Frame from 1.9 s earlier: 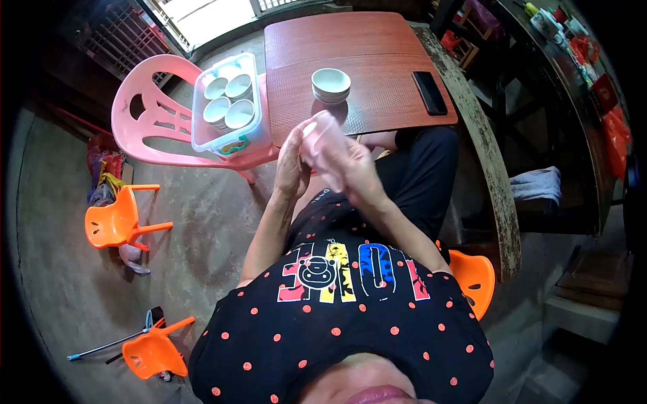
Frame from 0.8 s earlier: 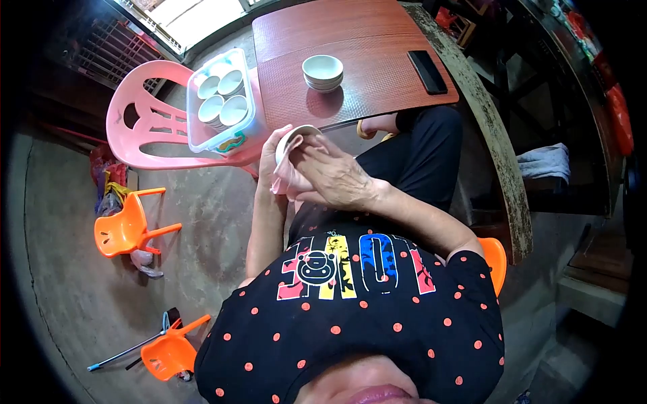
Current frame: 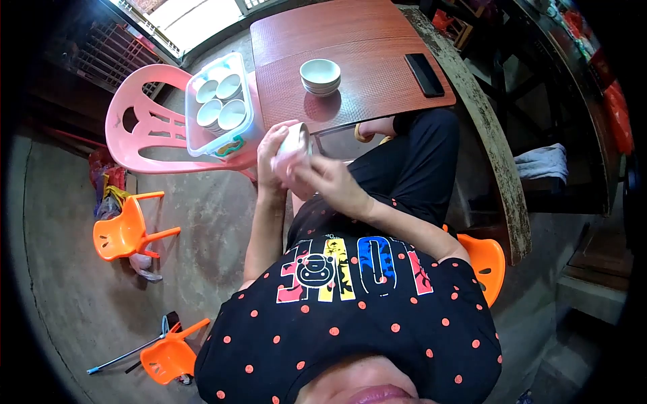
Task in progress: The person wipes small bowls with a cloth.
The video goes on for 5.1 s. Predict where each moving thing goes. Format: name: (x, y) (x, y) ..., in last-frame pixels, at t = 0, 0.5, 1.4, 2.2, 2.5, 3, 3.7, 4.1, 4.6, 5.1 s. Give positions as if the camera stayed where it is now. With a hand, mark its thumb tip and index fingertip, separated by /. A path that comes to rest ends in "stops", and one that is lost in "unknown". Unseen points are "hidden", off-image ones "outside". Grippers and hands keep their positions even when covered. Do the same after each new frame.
pink cloth: (291, 164) (292, 169) (291, 174) (273, 165) (315, 142) (312, 149) (292, 153) (291, 163) (305, 151) (296, 170)
small white bowl: (295, 146) (295, 146) (290, 147) (291, 144) (293, 146) (297, 144) (297, 130) (301, 142) (303, 138) (308, 133)
left hand: (279, 129)/(295, 121) (286, 131)/(297, 124) (264, 131)/(292, 124) (267, 130)/(291, 121) (276, 137)/(287, 116) (287, 132)/(295, 117) (253, 127)/(293, 109) (275, 132)/(301, 118) (292, 129)/(305, 118) (281, 127)/(304, 121)
right hand: (299, 172)/(295, 169) (299, 176)/(296, 177) (301, 191)/(294, 181) (288, 195)/(283, 164) (317, 139)/(304, 149) (331, 134)/(312, 152) (306, 169)/(301, 158) (301, 178)/(298, 171) (308, 161)/(302, 160) (306, 175)/(302, 162)

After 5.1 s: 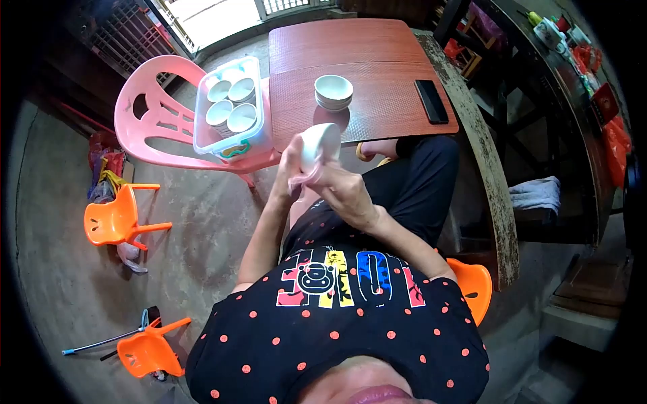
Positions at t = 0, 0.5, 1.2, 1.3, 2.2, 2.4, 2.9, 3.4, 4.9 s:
pink cloth: (305, 180) (321, 158) (348, 145) (351, 144) (377, 117) (343, 148) (365, 138) (368, 156) (371, 159)
small white bowl: (319, 146) (317, 146) (330, 149) (330, 146) (323, 148) (305, 167) (354, 161) (339, 144) (222, 83)
left hand: (297, 137)/(317, 134) (310, 158)/(319, 129) (327, 176)/(316, 121) (309, 149)/(320, 126) (305, 150)/(316, 135) (329, 171)/(332, 152) (362, 191)/(366, 172) (356, 166)/(364, 150) (235, 74)/(231, 62)
right hand: (315, 186)/(313, 173) (323, 176)/(319, 169) (351, 150)/(337, 150) (352, 151)/(338, 150) (384, 146)/(372, 134) (313, 177)/(314, 150) (362, 133)/(346, 136) (368, 144)/(351, 142) (383, 147)/(364, 144)

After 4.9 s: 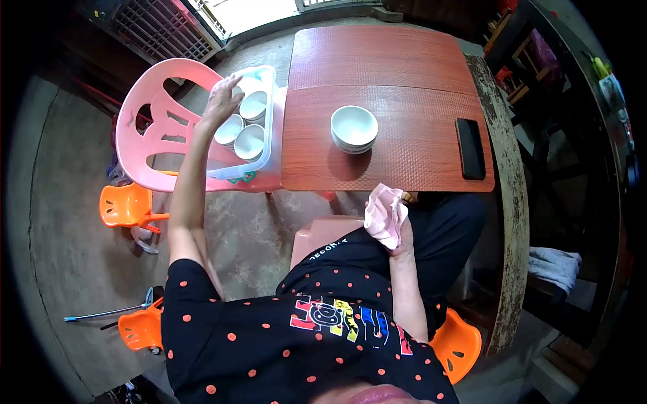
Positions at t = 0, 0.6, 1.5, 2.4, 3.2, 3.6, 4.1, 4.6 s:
pink cloth: (385, 215) (386, 215) (383, 212) (409, 209) (386, 233) (386, 237) (366, 232) (367, 235)
small white bowl: (354, 126) (354, 126) (354, 126) (359, 125) (367, 240) (374, 241) (362, 240) (349, 247)
right hand: (401, 204)/(382, 194) (402, 206)/(386, 195) (400, 202)/(383, 193) (432, 203)/(418, 188) (395, 222)/(391, 224) (400, 221)/(394, 220) (385, 227)/(375, 202) (372, 224)/(373, 226)

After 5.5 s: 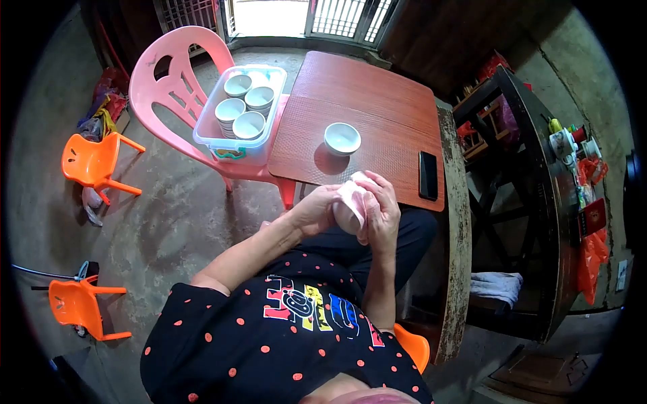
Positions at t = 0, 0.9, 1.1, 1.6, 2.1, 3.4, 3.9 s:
pink cloth: (354, 198) (353, 208) (383, 212) (374, 210) (361, 202) (378, 211) (360, 209)
small white bowl: (347, 212) (342, 206) (364, 209) (357, 210) (343, 196) (357, 208) (337, 192)
left hand: (347, 193)/(358, 190) (356, 218)/(360, 210) (351, 204)/(355, 202) (352, 198)/(359, 199) (330, 177)/(347, 182) (348, 199)/(357, 194) (324, 175)/(345, 181)
right hand: (370, 196)/(364, 183) (362, 193)/(361, 197) (390, 195)/(380, 185) (381, 194)/(374, 183) (368, 202)/(370, 185) (385, 198)/(380, 187) (358, 226)/(366, 207)

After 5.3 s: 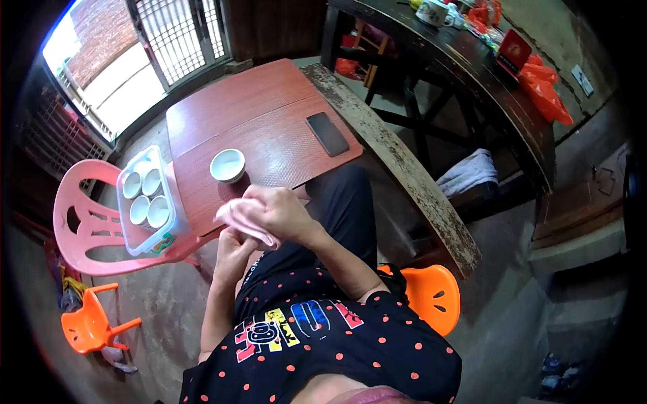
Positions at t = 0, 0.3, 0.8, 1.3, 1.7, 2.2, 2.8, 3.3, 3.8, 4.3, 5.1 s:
pink cloth: (246, 220) (262, 217) (246, 231) (258, 216) (273, 214) (269, 206) (244, 237) (269, 212) (259, 218) (248, 230) (251, 215)
small white bowl: (248, 234) (259, 237) (240, 216) (240, 226) (248, 227) (248, 222) (240, 234) (252, 232) (251, 238) (252, 245) (231, 219)
left hand: (257, 236)/(260, 228) (257, 234)/(261, 217) (217, 216)/(235, 208) (229, 229)/(237, 214) (236, 235)/(245, 222) (226, 226)/(243, 211) (218, 224)/(240, 212) (251, 253)/(258, 229) (256, 259)/(259, 237) (257, 258)/(264, 238) (238, 239)/(243, 214)
right hand: (249, 198)/(251, 198) (257, 199)/(252, 194) (249, 237)/(239, 224) (248, 216)/(245, 200) (255, 206)/(248, 203) (263, 185)/(249, 185) (242, 227)/(233, 218) (258, 200)/(242, 203) (249, 213)/(239, 210) (239, 218)/(226, 207) (256, 211)/(246, 203)

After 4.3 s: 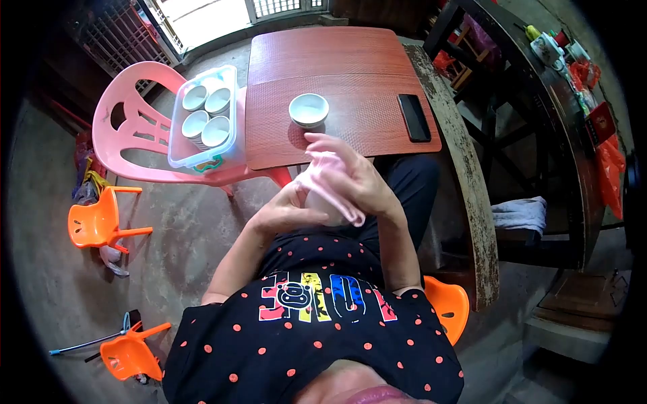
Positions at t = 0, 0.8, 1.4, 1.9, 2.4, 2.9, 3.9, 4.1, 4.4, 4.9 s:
pink cloth: (330, 184) (335, 169) (332, 171) (355, 165) (312, 179) (317, 183) (326, 183) (335, 182) (321, 180) (321, 182)
small white bowl: (322, 200) (311, 166) (309, 173) (332, 180) (301, 190) (307, 198) (326, 207) (314, 178) (315, 196) (315, 198)
left hand: (324, 215)/(337, 197) (312, 189)/(323, 165) (293, 178)/(313, 159) (332, 214)/(337, 196) (328, 213)/(333, 192) (329, 220)/(333, 198) (303, 205)/(329, 177) (289, 182)/(315, 163) (296, 191)/(321, 170) (306, 204)/(320, 179)
right hand: (326, 168)/(313, 151) (343, 167)/(334, 154) (334, 166)/(326, 150) (342, 160)/(326, 148) (315, 185)/(310, 175) (328, 191)/(315, 175) (337, 183)/(317, 178) (336, 190)/(329, 168) (334, 175)/(318, 167) (328, 173)/(314, 163)

